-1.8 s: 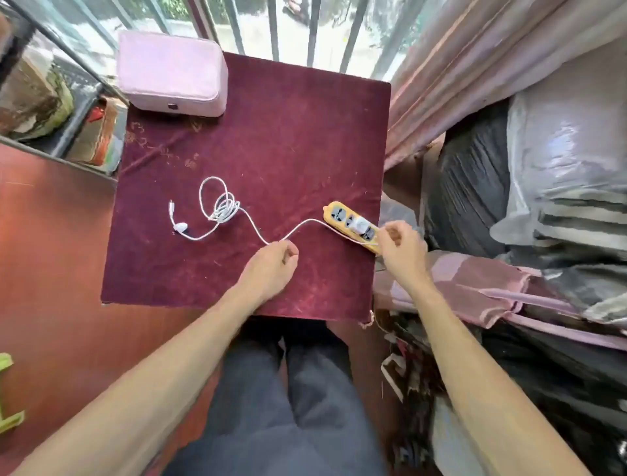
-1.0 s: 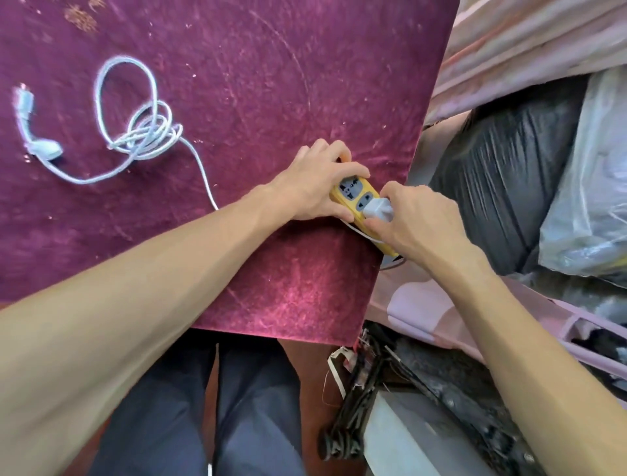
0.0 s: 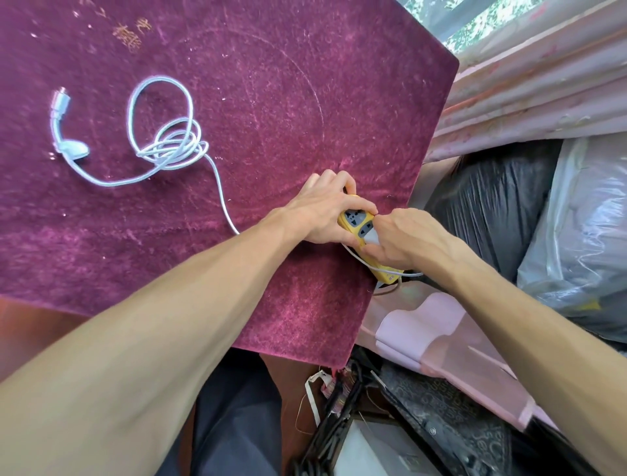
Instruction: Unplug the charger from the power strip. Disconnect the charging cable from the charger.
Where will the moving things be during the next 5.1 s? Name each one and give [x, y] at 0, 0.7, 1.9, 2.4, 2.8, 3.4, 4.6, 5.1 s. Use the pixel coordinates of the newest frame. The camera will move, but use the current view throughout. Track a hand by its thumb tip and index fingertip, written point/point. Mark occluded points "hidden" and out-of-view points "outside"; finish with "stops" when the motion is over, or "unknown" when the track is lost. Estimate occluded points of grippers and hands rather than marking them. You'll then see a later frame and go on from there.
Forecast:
white USB charger: [373, 236] [382, 237] hidden hidden hidden hidden outside outside
white charging cable: [176, 145] [176, 145] hidden hidden hidden hidden [159, 179] [196, 259]
right hand: [357, 240]/[384, 228] [375, 239]/[389, 237] unknown

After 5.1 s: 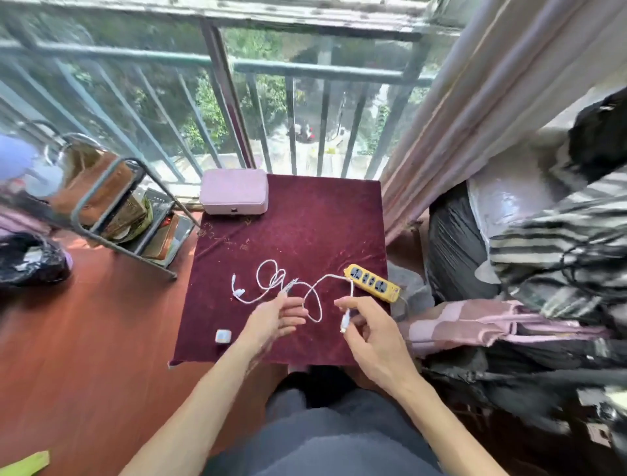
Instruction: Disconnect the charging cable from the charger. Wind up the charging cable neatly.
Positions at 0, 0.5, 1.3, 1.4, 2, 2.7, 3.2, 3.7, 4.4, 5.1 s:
white charging cable: [287, 286] [296, 300] [318, 324] [310, 301] [292, 370] [309, 396] [355, 426] [368, 421] [371, 419] [384, 423]
left hand: [284, 293]/[303, 307] [373, 269]/[398, 276] [370, 287]/[416, 249] [368, 297]/[412, 251] [346, 255]/[380, 204] [310, 271]/[343, 243] [356, 293]/[382, 317] [364, 261]/[420, 341] [387, 270]/[424, 218] [365, 267]/[385, 257]
right hand: [349, 327]/[334, 307] [352, 347]/[350, 357] [386, 335]/[374, 359] unknown

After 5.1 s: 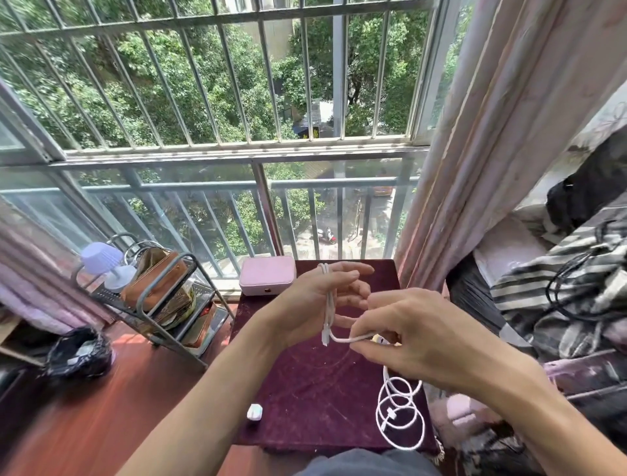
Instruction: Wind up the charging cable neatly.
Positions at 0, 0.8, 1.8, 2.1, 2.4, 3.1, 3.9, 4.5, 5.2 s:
white charging cable: [387, 383] [370, 372] [368, 357] [357, 352] [348, 345] [365, 348] [369, 336] [372, 334] [341, 322]
left hand: [362, 277]/[377, 274] [355, 245]/[408, 302] [379, 253]/[399, 262] [365, 268]/[375, 263] [357, 283]/[365, 276] [365, 262]/[401, 311] [363, 262]/[365, 310] [374, 272]/[380, 289] [352, 275]/[361, 271]
right hand: [352, 343]/[355, 348] [359, 271]/[364, 266] [364, 314]/[354, 326] [348, 337]/[344, 338] [348, 351]/[360, 353] [365, 279]/[366, 276] [371, 281]/[366, 287] [375, 275]/[360, 273] [346, 352]/[344, 349]

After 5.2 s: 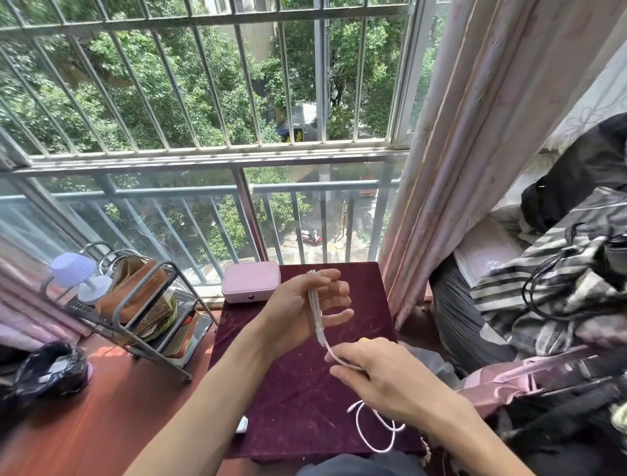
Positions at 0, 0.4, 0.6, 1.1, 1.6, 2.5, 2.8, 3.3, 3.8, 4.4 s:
white charging cable: [322, 334] [335, 344] [345, 348] [354, 335] [359, 334] [331, 305] [323, 322] [334, 337] [352, 331] [354, 317]
left hand: [332, 285]/[342, 280] [354, 312]/[368, 315] [376, 317]/[380, 343] [363, 284]/[377, 326] [361, 284]/[349, 314] [328, 259]/[314, 282] [321, 259]/[326, 277] [360, 299]/[368, 335] [363, 283]/[367, 327] [353, 275]/[344, 295]
right hand: [328, 365]/[326, 360] [339, 347]/[345, 341] [345, 325]/[355, 311] [354, 291]/[354, 285] [364, 281]/[342, 287] [346, 320]/[342, 339] [332, 354]/[340, 361] [347, 335]/[349, 332] [359, 291]/[355, 298] [366, 275]/[349, 277]

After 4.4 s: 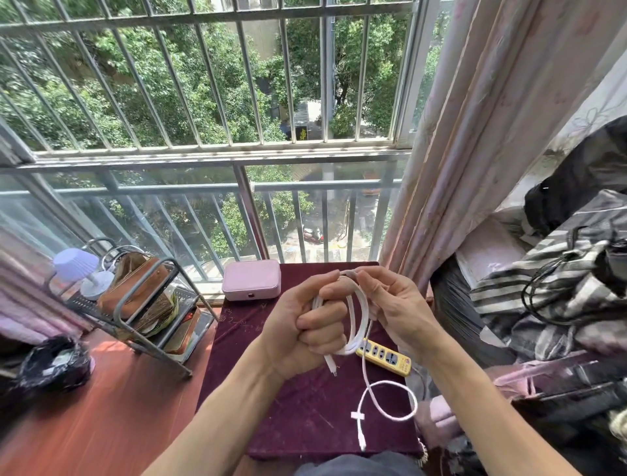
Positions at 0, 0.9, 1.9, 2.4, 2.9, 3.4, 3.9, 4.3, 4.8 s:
white charging cable: [348, 319] [322, 331] [322, 296] [315, 297] [310, 308] [298, 295] [330, 315] [341, 323] [340, 319]
left hand: [347, 277]/[337, 297] [343, 299]/[351, 317] [300, 263]/[290, 291] [302, 259]/[295, 281] [304, 266]/[312, 280] [285, 258]/[295, 267] [332, 293]/[354, 302] [335, 286]/[363, 327] [335, 277]/[357, 308]
right hand: [361, 277]/[344, 278] [335, 352]/[339, 350] [355, 298]/[336, 304] [356, 308]/[342, 289] [336, 352]/[332, 344] [349, 327]/[316, 321] [324, 286]/[326, 309] [332, 271]/[329, 281] [339, 279]/[346, 290]

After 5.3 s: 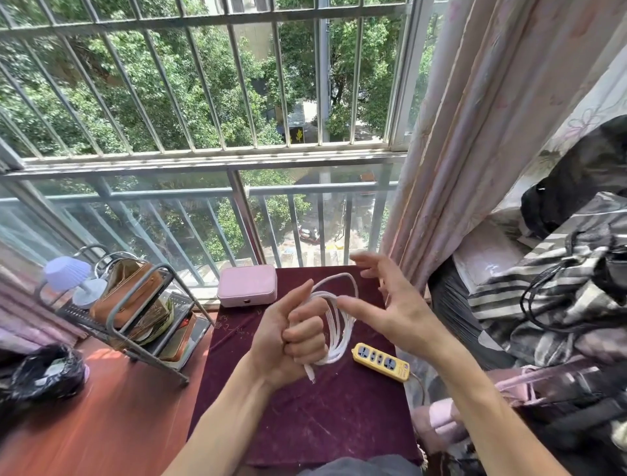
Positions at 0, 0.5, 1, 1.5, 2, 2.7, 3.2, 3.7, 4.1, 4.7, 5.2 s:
white charging cable: [330, 325] [325, 320] [327, 315] [303, 295] [313, 297] [317, 285] [321, 290] [339, 319] [346, 341] [342, 337] [352, 329]
left hand: [320, 287]/[299, 320] [312, 275]/[306, 314] [306, 275]/[307, 303] [254, 269]/[280, 284] [286, 267]/[299, 279] [286, 267]/[306, 281] [300, 277]/[316, 285] [318, 298]/[349, 307] [331, 315]/[345, 307] [312, 289]/[350, 317] [328, 281]/[338, 329]
right hand: [343, 301]/[348, 265] [330, 317]/[324, 328] [340, 301]/[332, 322] [342, 321]/[336, 314] [333, 340]/[323, 320] [330, 308]/[323, 294] [332, 315]/[322, 293] [358, 320]/[345, 300] [355, 322]/[340, 309] [342, 321]/[338, 286] [353, 314]/[357, 277]

